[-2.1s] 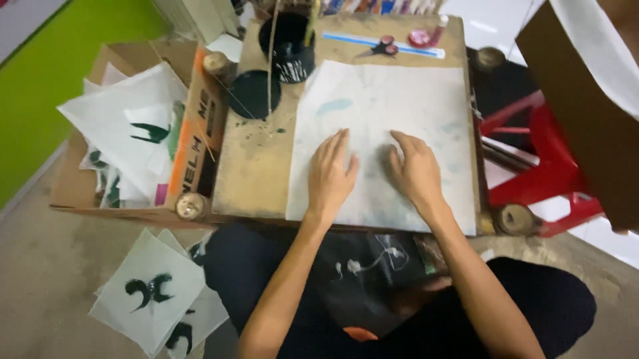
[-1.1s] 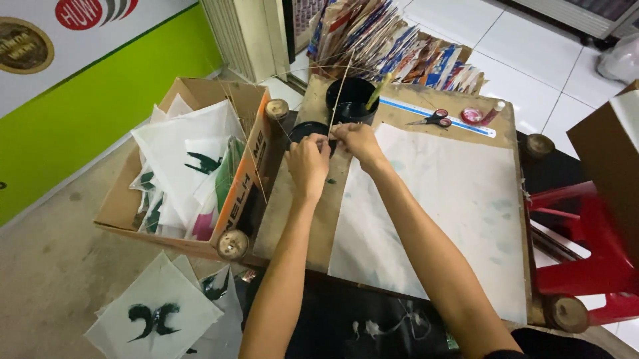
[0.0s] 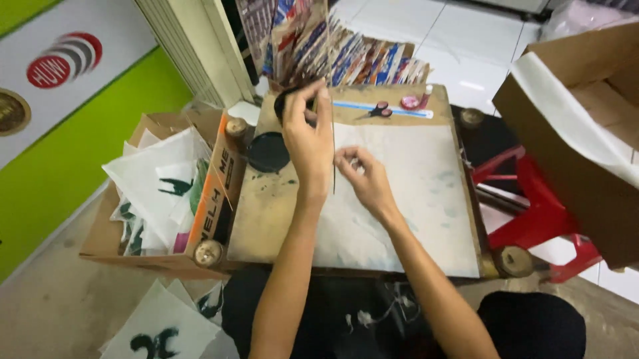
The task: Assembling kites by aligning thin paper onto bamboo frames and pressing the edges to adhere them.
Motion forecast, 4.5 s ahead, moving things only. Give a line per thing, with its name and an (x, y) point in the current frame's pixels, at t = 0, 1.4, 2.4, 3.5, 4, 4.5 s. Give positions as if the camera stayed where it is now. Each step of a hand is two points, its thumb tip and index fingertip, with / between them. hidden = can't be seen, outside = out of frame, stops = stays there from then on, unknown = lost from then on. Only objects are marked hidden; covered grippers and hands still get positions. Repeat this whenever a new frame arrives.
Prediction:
bamboo kite frame with string: (330, 100) (380, 116) (387, 134) (364, 165) (382, 168) (396, 182)
left hand: (325, 91)/(325, 83) (363, 120)/(361, 125) (385, 139)/(382, 133) (384, 155)/(381, 158) (384, 170)/(386, 168) (394, 183)/(395, 180)
right hand: (335, 159)/(335, 154) (373, 112)/(375, 113) (393, 130)/(392, 131) (395, 149)/(396, 153) (400, 158)/(404, 165) (467, 136)/(465, 135)

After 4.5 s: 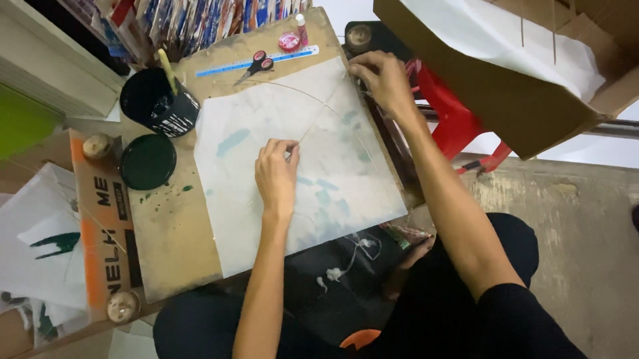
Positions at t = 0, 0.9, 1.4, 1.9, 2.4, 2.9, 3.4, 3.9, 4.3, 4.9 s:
bamboo kite frame with string: (291, 154) (297, 151) (293, 148) (291, 148) (291, 153) (292, 160) (284, 165) stops
left hand: (296, 150)/(296, 147) (332, 91)/(329, 87) (326, 94)/(321, 91) (312, 111)/(309, 99) (305, 140)/(305, 133) (305, 135)/(306, 134) (298, 141)/(297, 137) stops
right hand: (350, 68)/(349, 68) (348, 70)/(345, 73) (349, 74)/(343, 78) (340, 60)/(341, 73) (340, 70)/(350, 81) (363, 111)/(368, 117) (377, 176)/(382, 172) (375, 180)/(383, 182) (373, 179)/(379, 182) (375, 184)/(381, 188)

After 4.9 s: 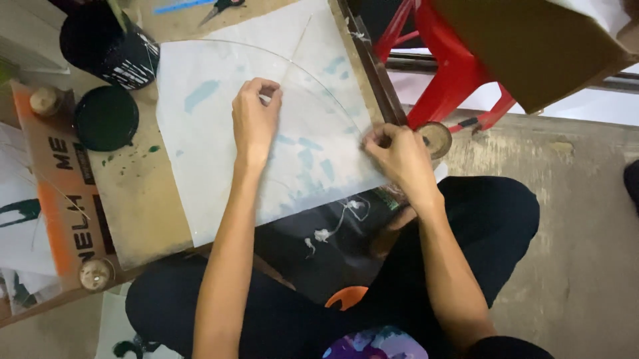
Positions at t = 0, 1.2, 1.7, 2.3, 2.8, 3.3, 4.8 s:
bamboo kite frame with string: (263, 120) (255, 143) (261, 135) (263, 119) (269, 120) (270, 120) (271, 125)
left hand: (278, 92)/(277, 90) (274, 119)/(274, 114) (278, 109)/(278, 104) (275, 95)/(280, 92) (283, 94)/(286, 94) (284, 95)/(286, 94) (288, 98)/(286, 97)
right hand: (360, 142)/(367, 146) (355, 172)/(359, 172) (360, 159)/(370, 160) (367, 142)/(369, 148) (371, 141)/(373, 144) (371, 144)/(371, 145) (373, 145)/(379, 145)

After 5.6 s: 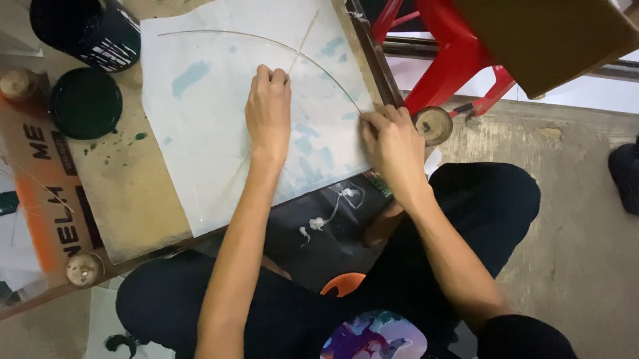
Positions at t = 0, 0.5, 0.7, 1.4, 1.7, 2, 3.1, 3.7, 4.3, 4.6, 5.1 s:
left hand: (281, 83)/(281, 87) (286, 85)/(284, 83) (287, 86)/(285, 83) (292, 51)/(297, 49) (301, 52)/(301, 53) (301, 55)/(301, 55) (303, 56)/(299, 55) (303, 56)/(298, 54) (303, 56)/(297, 54) (304, 60)/(299, 53) (375, 152)/(360, 108)
right hand: (365, 124)/(365, 118) (348, 100)/(337, 91) (328, 67)/(310, 46) (324, 68)/(300, 47) (329, 40)/(309, 37) (331, 35)/(310, 31) (365, 112)/(364, 110) (371, 131)/(359, 114) (387, 146)/(358, 113) (403, 141)/(359, 113) (383, 156)/(361, 123)

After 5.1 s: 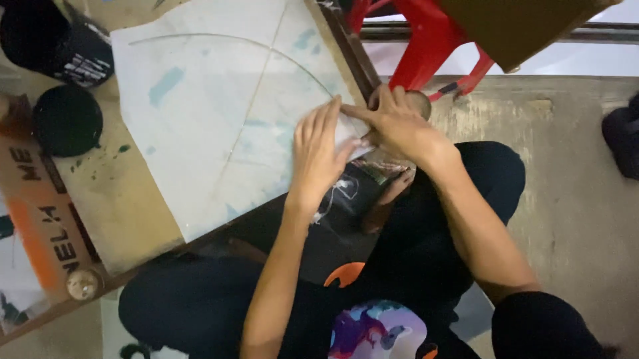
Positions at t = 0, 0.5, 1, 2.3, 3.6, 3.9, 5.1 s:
bamboo kite frame with string: (248, 113) (245, 115) (246, 113) (239, 117) (219, 137) (215, 138) (220, 132)
left hand: (359, 141)/(339, 98) (359, 139)/(338, 90) (313, 134)/(295, 106) (254, 175)/(230, 157) (237, 214)/(205, 200) (221, 229)/(192, 214) (223, 225)/(198, 211)
right hand: (368, 144)/(343, 113) (365, 149)/(351, 119) (358, 128)/(360, 118) (257, 137)/(240, 136) (236, 187)/(218, 188) (231, 194)/(214, 193) (225, 196)/(214, 194)

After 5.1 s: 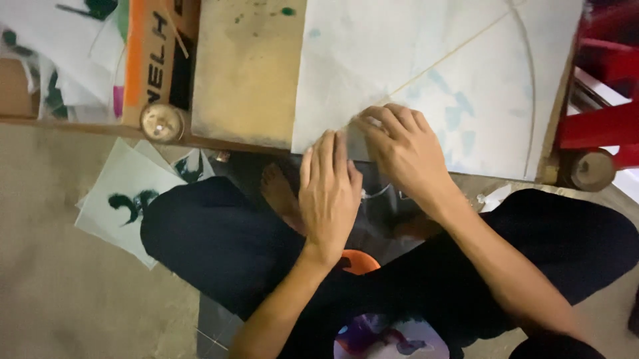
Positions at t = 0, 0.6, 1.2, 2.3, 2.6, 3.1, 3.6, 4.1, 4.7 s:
bamboo kite frame with string: (429, 69) (433, 72) (443, 68) (443, 63) (445, 60) (439, 54) (433, 59) (424, 64) (418, 62)
left hand: (350, 160)/(342, 132) (375, 142)/(366, 120) (395, 126)/(395, 100) (449, 77)/(457, 54) (471, 71)/(491, 37) (511, 19)/(526, 14) (515, 6)/(519, 7) outside outside
right hand: (372, 135)/(360, 125) (389, 134)/(379, 110) (439, 99)/(425, 70) (490, 72)/(481, 32) (530, 40)/(507, 12) (579, 18)/outside (579, 3)/outside outside outside

